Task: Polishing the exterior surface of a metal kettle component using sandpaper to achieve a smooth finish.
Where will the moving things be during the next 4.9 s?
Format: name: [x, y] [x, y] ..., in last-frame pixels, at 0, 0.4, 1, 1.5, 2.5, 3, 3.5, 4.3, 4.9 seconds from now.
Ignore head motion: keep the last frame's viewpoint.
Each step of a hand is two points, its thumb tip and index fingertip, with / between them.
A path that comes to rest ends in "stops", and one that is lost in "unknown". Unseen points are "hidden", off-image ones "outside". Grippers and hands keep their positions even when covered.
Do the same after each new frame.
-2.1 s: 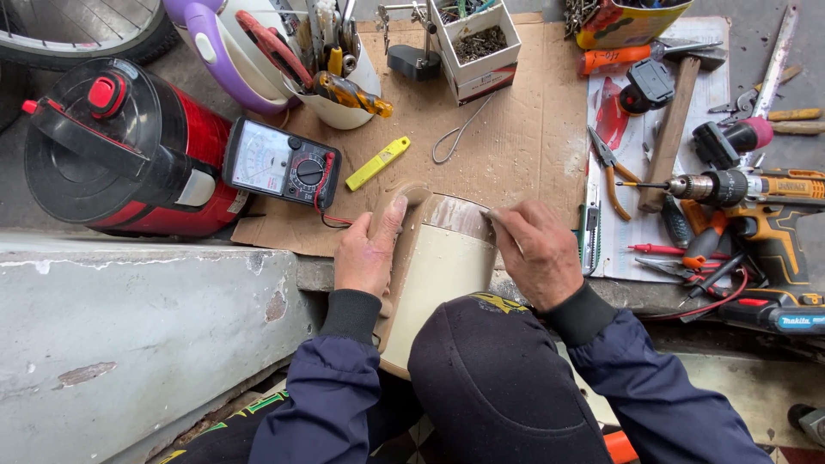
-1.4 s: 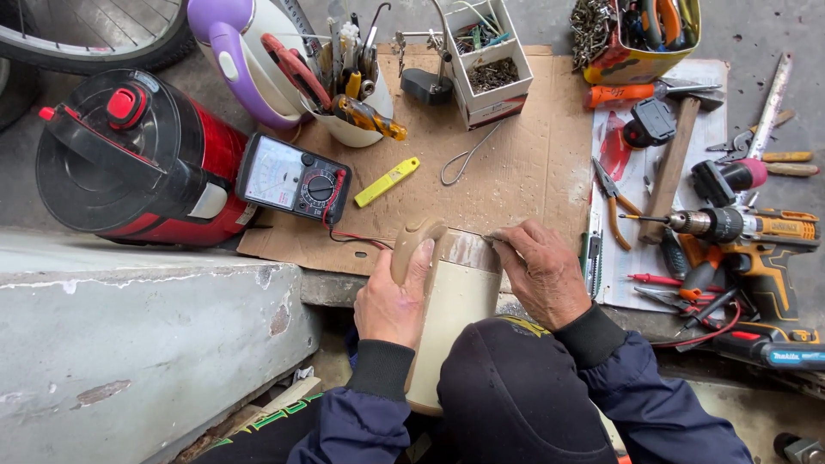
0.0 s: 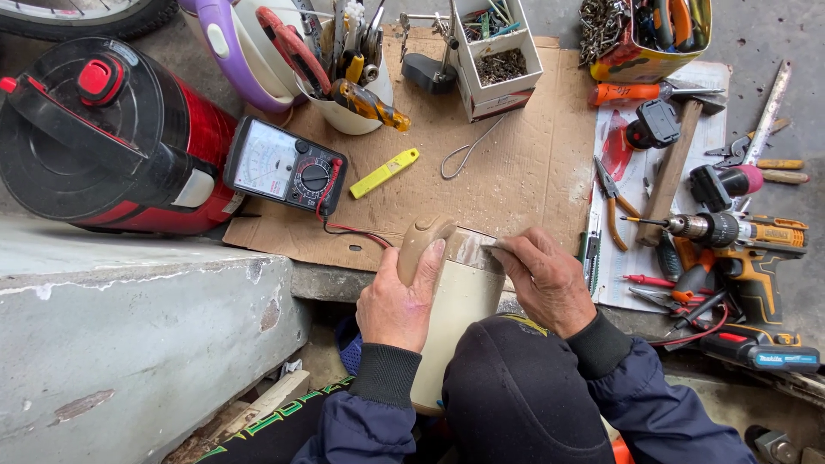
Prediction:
small gray piece of sandpaper: [494, 246] [498, 236] [492, 235] [484, 268] [490, 260] [488, 272] [507, 245] [501, 240] [503, 239]
right hand: [498, 251]/[496, 248] [504, 235]/[503, 236] [499, 237]/[499, 236] [497, 276]/[488, 276] [502, 264]/[495, 260] [499, 278]/[493, 274] [511, 245]/[506, 243] stops

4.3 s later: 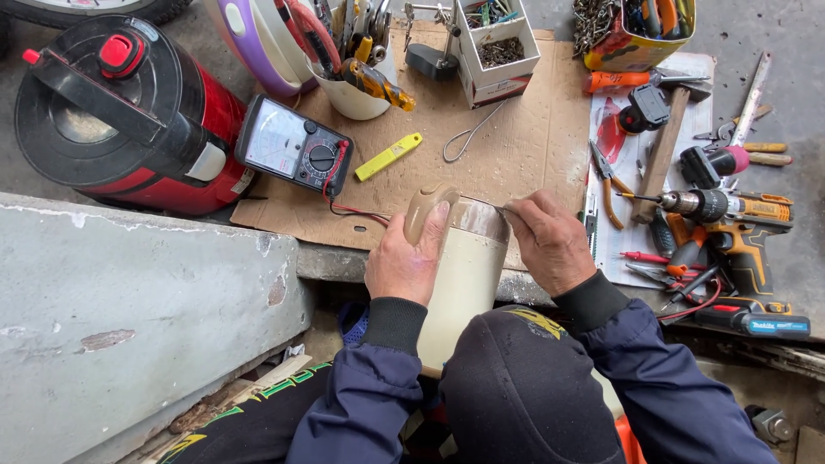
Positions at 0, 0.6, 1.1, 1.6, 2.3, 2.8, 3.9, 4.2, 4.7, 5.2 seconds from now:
cream kettle with tan handle: [456, 277] [458, 277] [459, 276] [458, 276] [458, 278] [457, 282] [466, 289] [476, 294] [478, 293] [483, 291]
small gray piece of sandpaper: [503, 210] [504, 209] [501, 223] [499, 223] [495, 215] [503, 209] [508, 216] [502, 211] [499, 236] [498, 232]
left hand: [439, 206]/[419, 227] [445, 206]/[424, 226] [447, 206]/[425, 226] [449, 208]/[425, 225] [448, 208]/[424, 225] [445, 209]/[425, 227] [453, 214]/[436, 232] [460, 221]/[453, 245] [445, 220]/[446, 245] [456, 222]/[458, 252]
right hand: [507, 211]/[507, 212] [508, 209]/[504, 211] [511, 227]/[501, 224] [511, 225]/[502, 223] [502, 221]/[498, 219] [511, 215]/[502, 212] [513, 221]/[505, 217] [509, 214]/[507, 212] [508, 235]/[502, 236] [511, 233]/[504, 233]

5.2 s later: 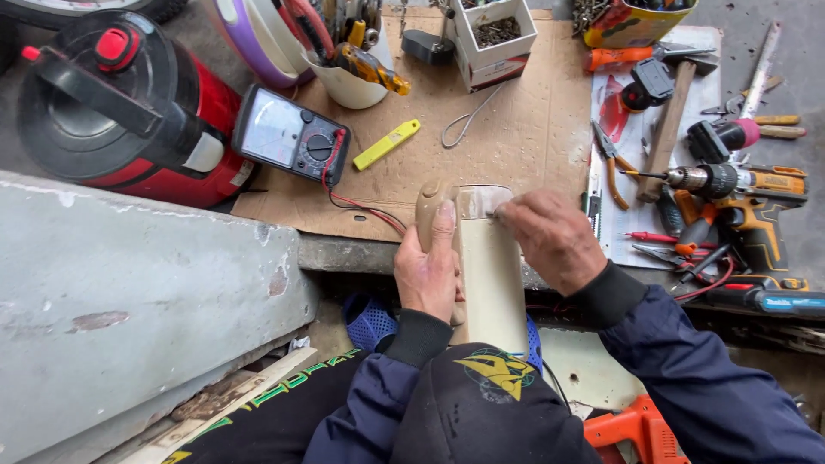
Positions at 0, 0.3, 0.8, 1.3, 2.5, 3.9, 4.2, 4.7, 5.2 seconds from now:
small gray piece of sandpaper: [495, 215] [499, 193] [497, 203] [496, 195] [492, 197] [487, 185] [482, 180] [477, 182] [480, 208]
right hand: [508, 216]/[501, 216] [510, 191]/[504, 189] [510, 202]/[500, 202] [504, 193]/[498, 194] [504, 194]/[496, 197] [489, 182]/[485, 180] [487, 176]/[484, 172] [483, 175]/[482, 173] [492, 208]/[487, 208]

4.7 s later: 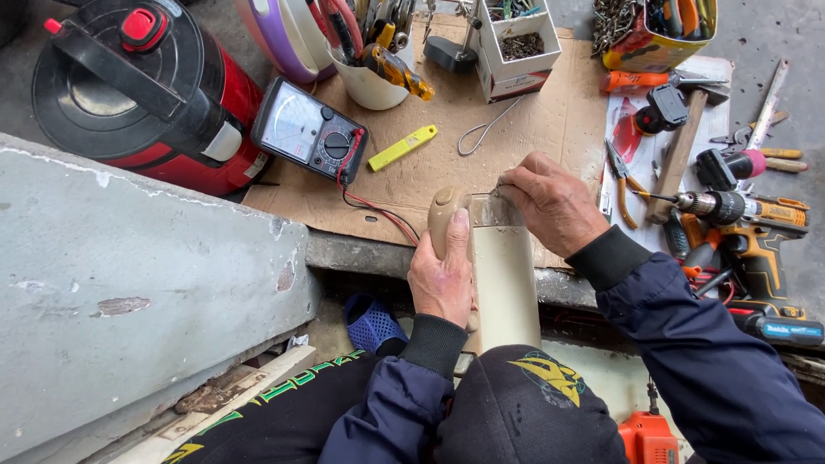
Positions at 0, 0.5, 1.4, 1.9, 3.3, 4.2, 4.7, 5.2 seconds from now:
small gray piece of sandpaper: [496, 192] [498, 217] [501, 199] [506, 194] [502, 226] [492, 228] [492, 201] [489, 218]
left hand: [471, 208]/[471, 240] [464, 216]/[462, 246] [460, 213]/[462, 246] [465, 209]/[466, 244] [465, 211]/[466, 247] [458, 212]/[469, 248] [452, 215]/[473, 241] [447, 214]/[470, 245]
right hand: [502, 186]/[502, 184] [510, 219]/[505, 218] [508, 198]/[499, 196] [512, 193]/[507, 191] [518, 223]/[509, 225] [504, 227]/[500, 234] [504, 196]/[497, 201] [503, 214]/[494, 216]

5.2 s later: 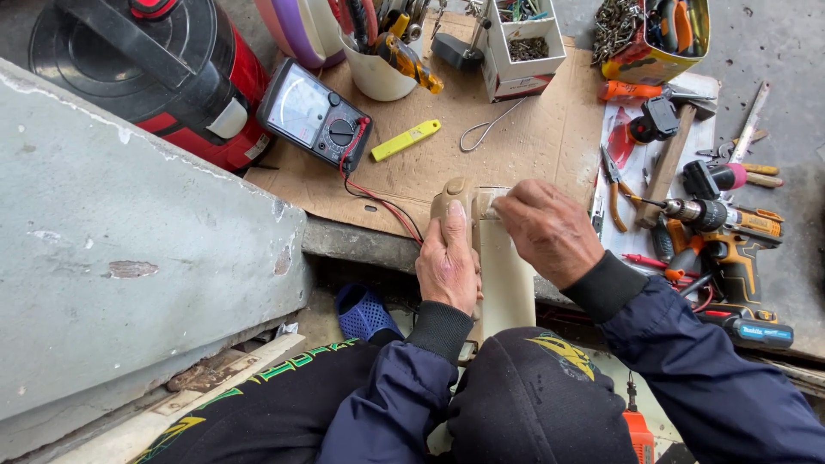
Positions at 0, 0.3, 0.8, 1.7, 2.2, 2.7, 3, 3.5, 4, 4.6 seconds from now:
small gray piece of sandpaper: [491, 211] [483, 202] [482, 219] [488, 200] [505, 199] [494, 212] [492, 198] [489, 216] [490, 203] [492, 214]
right hand: [505, 208]/[497, 210] [497, 199]/[495, 209] [499, 215]/[504, 230] [498, 197]/[503, 207] [514, 200]/[506, 198] [501, 211]/[497, 211] [496, 195]/[500, 194] [497, 215]/[493, 216] [500, 197]/[499, 203] [506, 211]/[503, 216]

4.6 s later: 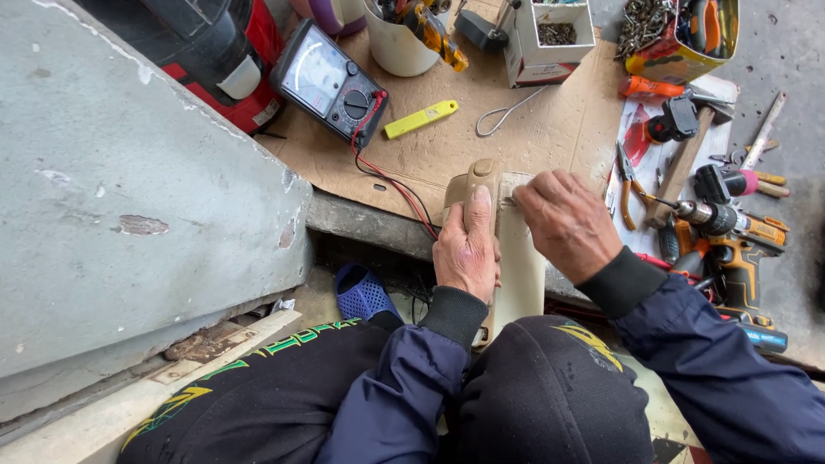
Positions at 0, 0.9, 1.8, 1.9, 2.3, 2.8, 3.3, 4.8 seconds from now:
small gray piece of sandpaper: [511, 200] [520, 188] [522, 185] [516, 180] [523, 182] [518, 183] [517, 182] [521, 193]
right hand: [526, 198]/[522, 202] [528, 185]/[527, 189] [530, 184]/[524, 185] [527, 178]/[523, 180] [531, 183]/[527, 184] [530, 184]/[524, 184] [529, 184]/[526, 189] [532, 193]/[527, 193]

